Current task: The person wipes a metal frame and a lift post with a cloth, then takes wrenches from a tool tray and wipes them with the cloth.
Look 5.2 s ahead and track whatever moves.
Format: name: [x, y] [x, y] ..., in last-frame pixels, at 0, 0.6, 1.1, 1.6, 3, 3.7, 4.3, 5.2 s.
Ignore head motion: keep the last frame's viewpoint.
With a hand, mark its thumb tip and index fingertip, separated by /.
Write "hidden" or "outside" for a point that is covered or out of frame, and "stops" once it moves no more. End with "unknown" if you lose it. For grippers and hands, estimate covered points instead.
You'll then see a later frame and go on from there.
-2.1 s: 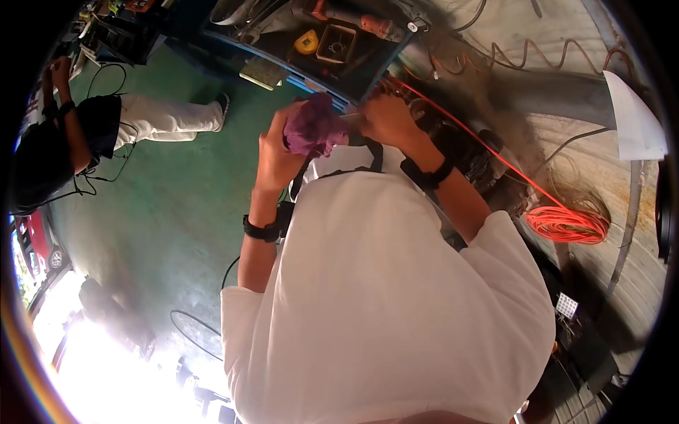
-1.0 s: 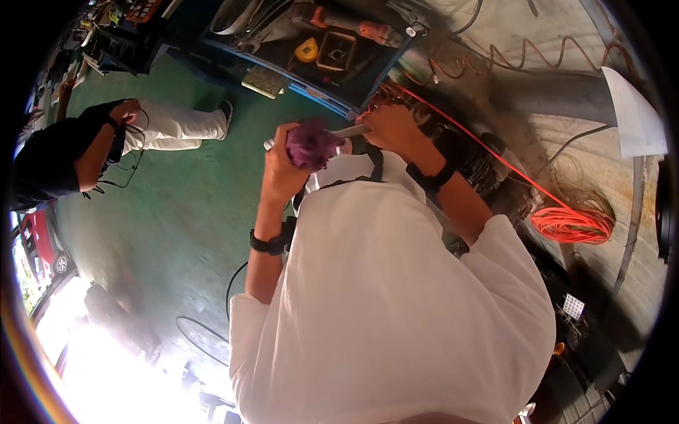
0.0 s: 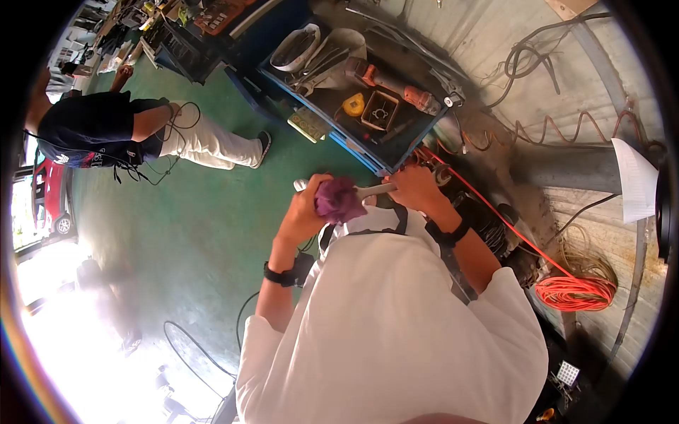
purple cloth: [338, 199] [353, 186] [348, 202] [327, 179] [321, 178] [300, 169] [345, 180] [364, 161]
large silver open-end wrench: [384, 189] [386, 178] [378, 189] [373, 174] [365, 181] [386, 176] [373, 170] [393, 182]
left hand: [338, 211]/[332, 178] [356, 194]/[351, 164] [346, 214]/[350, 178] [332, 186]/[314, 165] [334, 197]/[315, 158] [298, 191]/[285, 151] [355, 205]/[347, 147] [367, 170]/[374, 145]
right hand: [389, 186]/[395, 184] [383, 182]/[387, 180] [379, 188]/[387, 190] [370, 177]/[377, 175] [365, 186]/[367, 180] [370, 185]/[381, 191] [371, 176]/[369, 163] [397, 188]/[400, 179]

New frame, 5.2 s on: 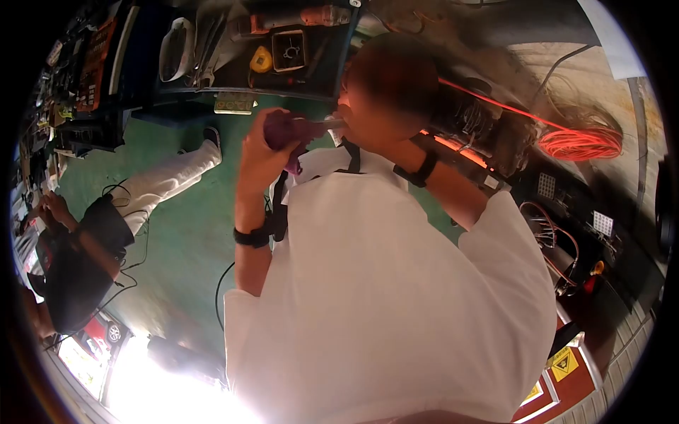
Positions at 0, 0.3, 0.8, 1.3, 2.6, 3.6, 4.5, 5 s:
purple cloth: [286, 132] [175, 144] [254, 136] [212, 114] [205, 80] [198, 139] [244, 187] [196, 201]
large silver open-end wrench: [335, 124] [324, 122] [305, 117] [280, 98] [200, 66] [207, 126] [248, 138] [210, 130]
left hand: [296, 139]/[287, 110] [183, 142]/[164, 125] [268, 148]/[248, 110] [228, 116]/[206, 93] [220, 83]/[196, 61] [225, 151]/[211, 119] [263, 200]/[245, 167] [214, 198]/[186, 181]
right hand: [342, 127]/[341, 116] [372, 114]/[375, 107] [312, 121]/[310, 110] [277, 107]/[280, 98] [228, 114]/[214, 95] [195, 146]/[223, 139] [238, 166]/[258, 159] [189, 125]/[214, 140]

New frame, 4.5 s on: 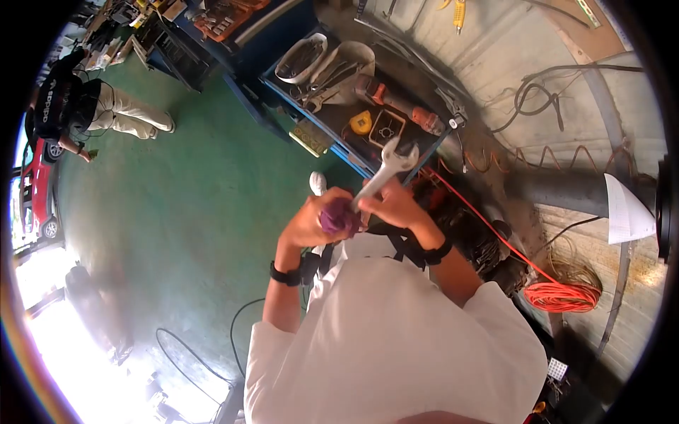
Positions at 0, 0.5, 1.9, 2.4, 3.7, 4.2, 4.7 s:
purple cloth: [338, 216] [291, 198] [180, 156] [188, 162] [161, 185] [178, 163] [143, 151]
large silver open-end wrench: [375, 184] [363, 159] [213, 123] [213, 142] [244, 98] [197, 167] [166, 146]
left hand: [348, 235]/[351, 202] [311, 208]/[298, 177] [172, 158]/[178, 136] [182, 163]/[176, 149] [170, 187]/[156, 172] [192, 179]/[166, 153] [154, 143]/[131, 150]
right hand: [357, 198]/[367, 203] [349, 142]/[357, 168] [198, 120]/[208, 134] [199, 145]/[216, 150] [223, 108]/[235, 120] [201, 177]/[203, 170] [182, 160]/[176, 145]

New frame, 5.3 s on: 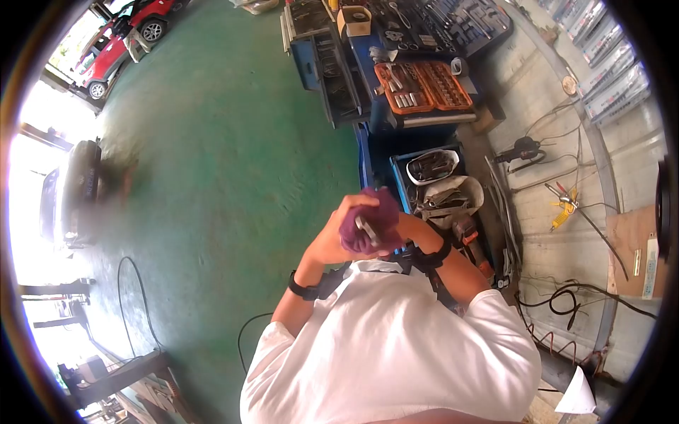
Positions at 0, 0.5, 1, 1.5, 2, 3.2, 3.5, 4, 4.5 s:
purple cloth: [370, 224] [345, 205] [310, 179] [422, 196] [378, 135] [363, 131] [354, 133] stops
large silver open-end wrench: [368, 230] [363, 206] [415, 198] [489, 185] [486, 216] [449, 206] [450, 204] [452, 202] [446, 202]
left hand: [379, 256]/[373, 201] [373, 216]/[337, 198] [319, 180]/[268, 160] [432, 220]/[432, 187] [378, 148]/[381, 122] [352, 122]/[353, 111] [344, 123]/[345, 114] [347, 126]/[346, 117] [339, 130]/[345, 116]
right hand: [351, 241]/[336, 216] [369, 208]/[381, 211] [409, 204]/[416, 212] [492, 177]/[480, 197] [482, 209]/[480, 216] [442, 210]/[441, 215] [441, 210]/[443, 214] [441, 211]/[441, 215] [435, 170]/[441, 171]

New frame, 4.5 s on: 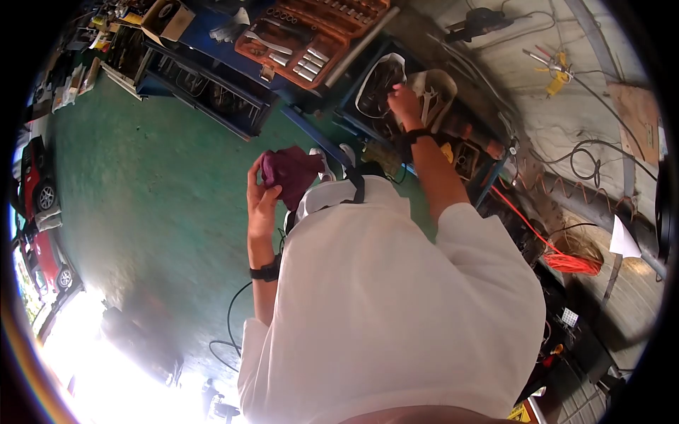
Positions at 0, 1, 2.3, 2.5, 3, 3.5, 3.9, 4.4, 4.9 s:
purple cloth: [291, 174] [288, 167] [290, 157] [283, 159] [265, 168] [271, 180] [269, 192] [280, 182] [255, 161]
combination wrench with ring end: hidden hidden [316, 108] [314, 114] [280, 130] [262, 143] [249, 162] [294, 117] [277, 159]
left hand: [278, 187]/[265, 157] [270, 181]/[262, 149] [288, 174]/[277, 132] [285, 173]/[273, 139] [254, 170]/[244, 157] [267, 194]/[252, 170] [276, 200]/[256, 181] [290, 193]/[281, 172] [261, 177]/[243, 138]
right hand: [390, 93]/[395, 88] [383, 87]/[383, 83] [305, 136]/[311, 124] [300, 140]/[308, 130] [307, 120]/[301, 111] [263, 151]/[252, 153] [247, 175]/[256, 175] [298, 104]/[289, 113] [278, 162]/[286, 165]

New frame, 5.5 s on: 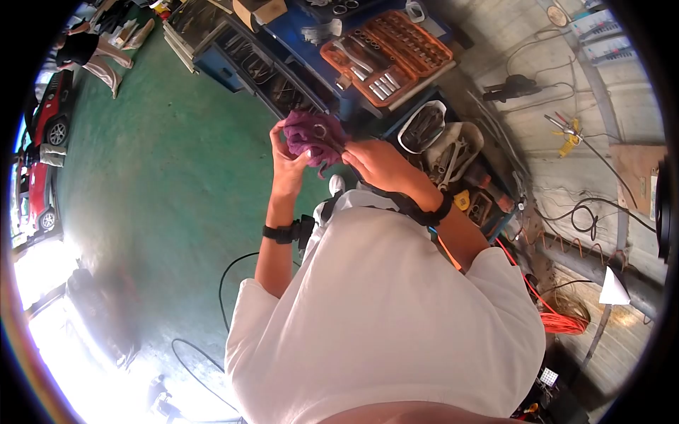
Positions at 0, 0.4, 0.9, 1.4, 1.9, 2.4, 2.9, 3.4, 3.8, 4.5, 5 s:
purple cloth: [314, 139] [318, 142] [298, 165] [308, 169] [308, 167] [290, 158] [287, 157] [289, 138] [293, 145] [298, 129] [281, 128]
combination wrench with ring end: [342, 148] [344, 142] [343, 147] [339, 154] [334, 161] [328, 169] [329, 173] [333, 161] [331, 153] [325, 131] [323, 131]
left hand: [314, 151]/[289, 119] [312, 158]/[291, 120] [285, 171]/[283, 149] [301, 170]/[286, 143] [294, 158]/[277, 162] [271, 150]/[273, 140] [262, 153]/[270, 146] [277, 135]/[285, 122] [269, 135]/[276, 122] [301, 131]/[304, 115] [291, 128]/[294, 112]
right hand: [346, 158]/[355, 159] [348, 151]/[356, 152] [351, 154]/[354, 155] [333, 179]/[333, 176] [332, 180]/[333, 174] [341, 178]/[335, 171] [349, 188]/[344, 175] [353, 174]/[353, 173] [349, 164]/[353, 158] [346, 151]/[349, 146] [355, 153]/[364, 153]

